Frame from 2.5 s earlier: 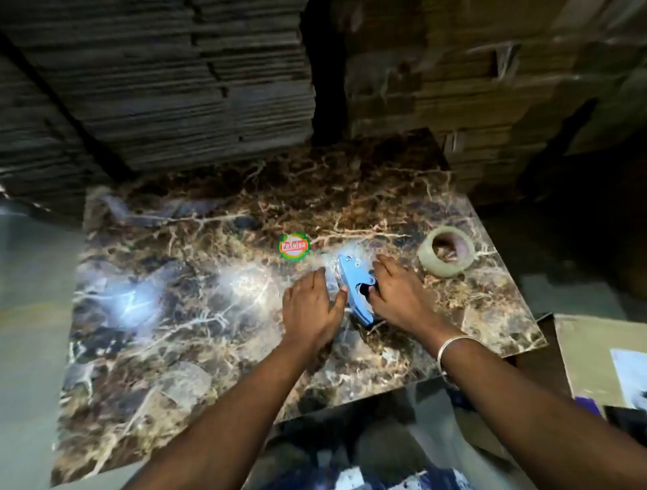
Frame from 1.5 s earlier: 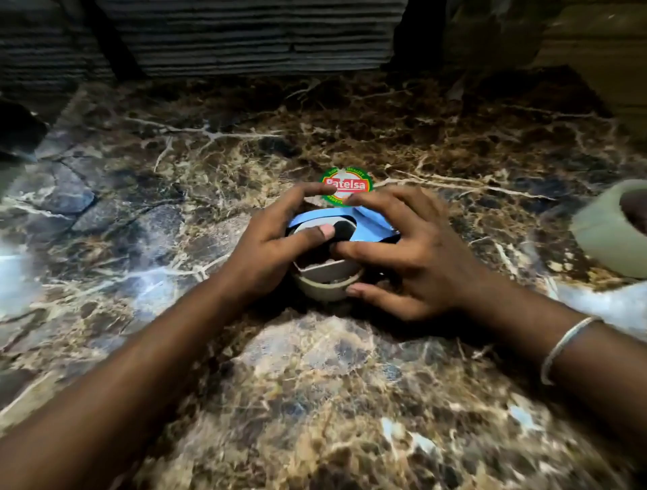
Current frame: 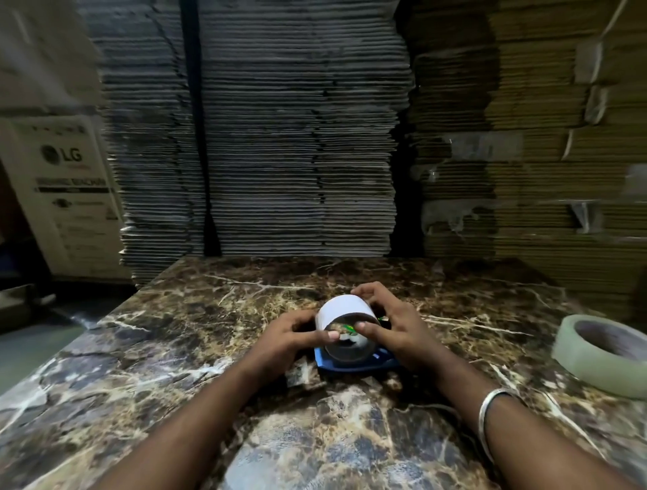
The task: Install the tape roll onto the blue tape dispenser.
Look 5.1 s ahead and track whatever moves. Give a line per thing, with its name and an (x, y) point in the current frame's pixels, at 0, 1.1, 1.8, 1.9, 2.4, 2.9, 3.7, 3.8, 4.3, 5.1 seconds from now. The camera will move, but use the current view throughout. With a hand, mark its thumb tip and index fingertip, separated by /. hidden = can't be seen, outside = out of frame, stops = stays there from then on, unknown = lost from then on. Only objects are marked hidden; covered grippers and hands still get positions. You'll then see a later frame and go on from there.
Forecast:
blue tape dispenser: (352, 361) (339, 361) (361, 361) (360, 362) (363, 368) (353, 368) (353, 367) (354, 367) (354, 358) (354, 358)
empty white tape core: (347, 325) (346, 323) (378, 313) (378, 314) (374, 319) (357, 319) (362, 319) (366, 319) (410, 314) (415, 310)
left hand: (337, 339)/(337, 327) (336, 372)/(335, 312) (340, 377)/(334, 349) (340, 379)/(333, 352) (344, 376)/(332, 371) (338, 335)/(345, 299) (342, 323)/(356, 313) (340, 320)/(357, 313) (343, 323)/(354, 312) (348, 315)/(348, 312)
right hand: (353, 325)/(352, 297) (361, 329)/(372, 310) (397, 306)/(397, 310) (397, 304)/(397, 309) (379, 308)/(381, 304) (364, 308)/(359, 291) (349, 341)/(361, 284) (355, 342)/(365, 286) (403, 323)/(398, 282) (392, 309)/(425, 288)

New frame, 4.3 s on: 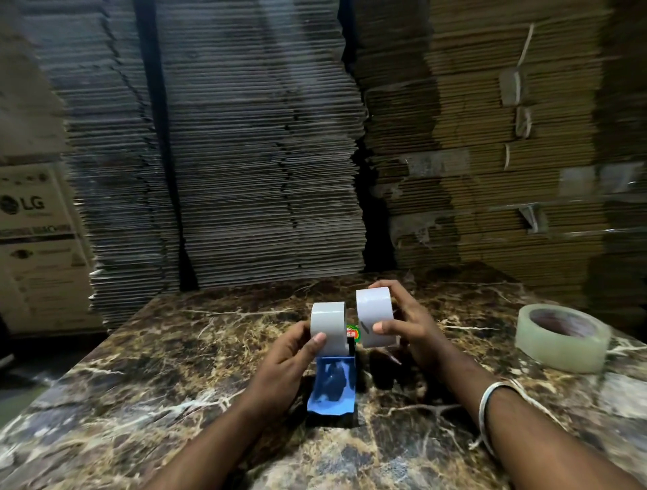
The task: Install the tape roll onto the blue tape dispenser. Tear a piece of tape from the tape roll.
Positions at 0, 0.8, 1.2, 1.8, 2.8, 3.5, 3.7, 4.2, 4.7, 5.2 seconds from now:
empty white tape core: (376, 317) (385, 315) (400, 317) stops
clear tape roll: (562, 336) (562, 336) (562, 336) (562, 336) (562, 336) (562, 336) (562, 336) (562, 336) (562, 336) (539, 327)
left hand: (320, 337)/(330, 326) (324, 329)/(325, 327) (329, 320)/(328, 319) (333, 366)/(308, 328) (301, 397)/(307, 344) (269, 347)/(283, 320) (290, 319)/(299, 293) (415, 311)/(412, 283) (417, 335)/(418, 312) (429, 344)/(427, 331)
right hand: (376, 330)/(368, 293) (368, 320)/(396, 296) (340, 318)/(336, 298) (330, 355)/(337, 307) (357, 379)/(353, 324) (368, 303)/(380, 302) (384, 294)/(398, 301) (456, 286)/(455, 283) (476, 280)/(479, 280) (521, 334)/(551, 316)

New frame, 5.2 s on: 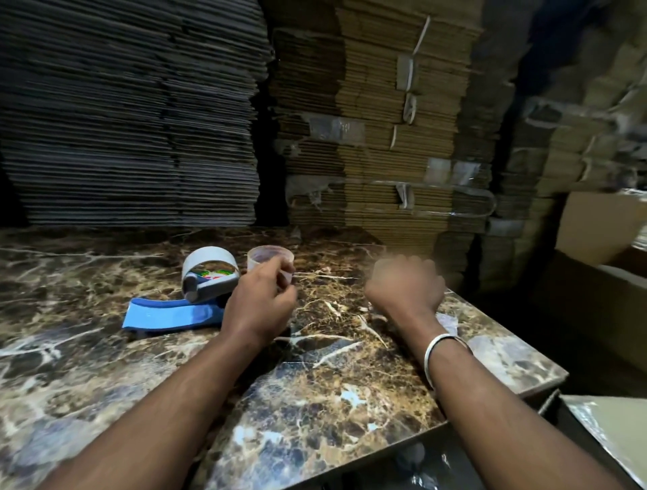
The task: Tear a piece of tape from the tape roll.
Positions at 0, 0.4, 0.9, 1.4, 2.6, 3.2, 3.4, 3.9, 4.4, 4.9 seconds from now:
clear tape roll: (385, 274) (374, 268) (318, 268) (310, 278) (312, 276) (315, 279) (316, 278) (318, 280) (317, 281) (320, 294)
left hand: (295, 284)/(295, 273) (301, 291)/(309, 292) (306, 265)/(311, 267) (307, 273)/(317, 271) (307, 273)/(315, 268) (321, 283)/(319, 273) (320, 280)/(319, 273) (324, 270)/(322, 269) (323, 266)/(323, 274) (331, 278)/(314, 241)
right hand: (372, 279)/(396, 267) (371, 279)/(377, 256) (317, 282)/(323, 274) (345, 257)/(346, 256) (313, 240)/(319, 252) (312, 237)/(316, 244) (316, 236)/(318, 243) (316, 232)/(319, 239) (319, 219)/(320, 226) (323, 217)/(325, 222)

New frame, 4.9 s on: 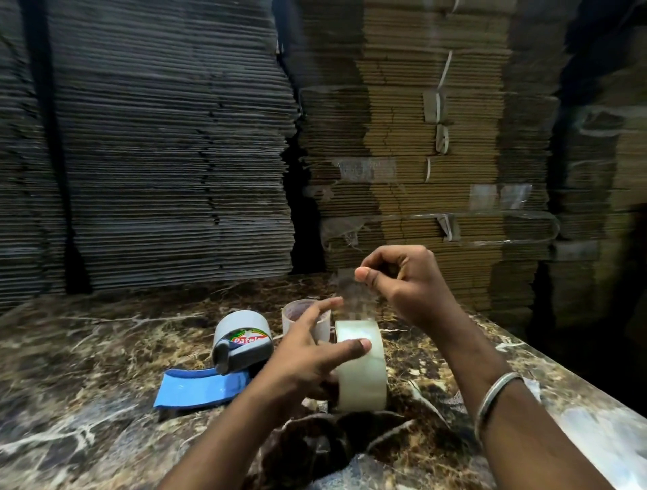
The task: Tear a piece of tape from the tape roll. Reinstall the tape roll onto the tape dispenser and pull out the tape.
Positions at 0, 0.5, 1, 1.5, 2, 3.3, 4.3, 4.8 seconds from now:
blue tape dispenser: (222, 376) (222, 376) (222, 376) (222, 376) (222, 376) (232, 378) (227, 378) (213, 394)
clear tape roll: (360, 365) (362, 376) (363, 376) (358, 378) (362, 376) (367, 367) (342, 368) (257, 357)
left hand: (371, 345)/(349, 299) (371, 373)/(370, 307) (371, 366)/(367, 304) (365, 369)/(365, 318) (373, 364)/(371, 314) (286, 320)/(262, 333) (218, 305)/(224, 316) (216, 308)/(237, 316)
right hand: (356, 272)/(359, 277) (354, 285)/(358, 292) (352, 281)/(356, 298) (399, 274)/(372, 289) (345, 397)/(355, 316) (357, 392)/(358, 328) (320, 402)/(342, 327) (198, 393)/(283, 304)

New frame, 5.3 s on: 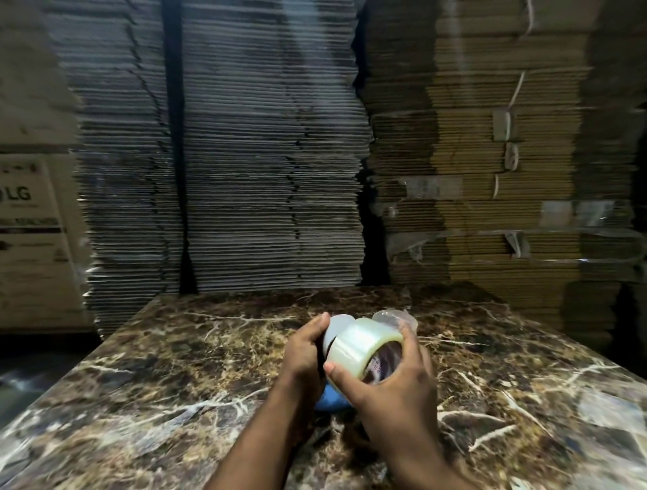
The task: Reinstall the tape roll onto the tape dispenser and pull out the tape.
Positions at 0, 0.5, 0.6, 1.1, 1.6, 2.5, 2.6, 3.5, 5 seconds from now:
blue tape dispenser: (328, 396) (327, 402) (326, 401) (328, 397) (351, 397) (342, 400) (345, 400) (355, 400) (344, 402)
clear tape roll: (364, 353) (359, 348) (358, 346) (355, 337) (352, 349) (335, 355) (336, 355) (338, 355) (331, 355)
left hand: (331, 318)/(353, 328) (334, 323)/(342, 318) (336, 322)/(345, 320) (326, 332)/(346, 336) (321, 324)/(336, 327) (316, 320)/(326, 323) (319, 321)/(331, 330) (323, 316)/(331, 338) (315, 312)/(328, 332)
right hand: (326, 371)/(403, 313) (319, 354)/(398, 313) (318, 352)/(399, 316) (312, 336)/(392, 314) (395, 303)/(377, 331) (358, 339)/(362, 345) (361, 344)/(365, 350) (382, 353)/(382, 356) (397, 360)/(398, 361)

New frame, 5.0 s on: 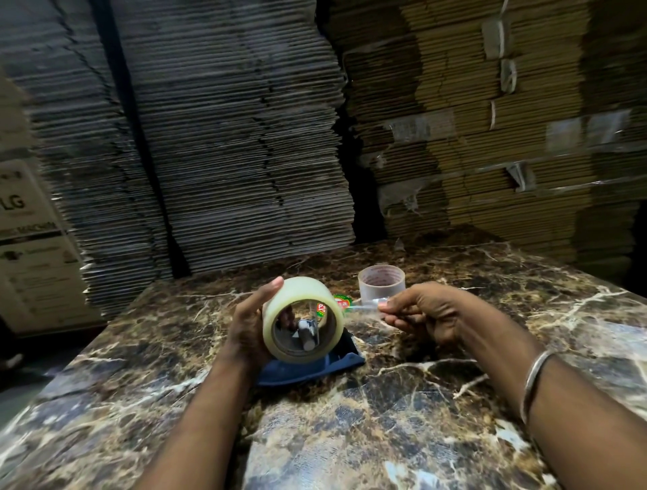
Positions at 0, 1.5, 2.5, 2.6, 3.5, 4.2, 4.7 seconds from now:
blue tape dispenser: (310, 368) (314, 367) (320, 350) (320, 350) (320, 337) stops
clear tape roll: (302, 320) (308, 320) (290, 313) (289, 312) (286, 303) stops
left hand: (283, 279)/(295, 298) (286, 283)/(310, 291) (252, 276)/(292, 292) (250, 274)/(297, 286) (248, 275)/(289, 284) (245, 272)/(279, 278) (247, 274)/(284, 279)
right hand: (379, 315)/(381, 317) (389, 313)/(388, 315) (362, 313)/(357, 316) (361, 313)/(357, 315) (350, 291)/(333, 296) (348, 292)/(326, 289) (344, 292)/(326, 288)

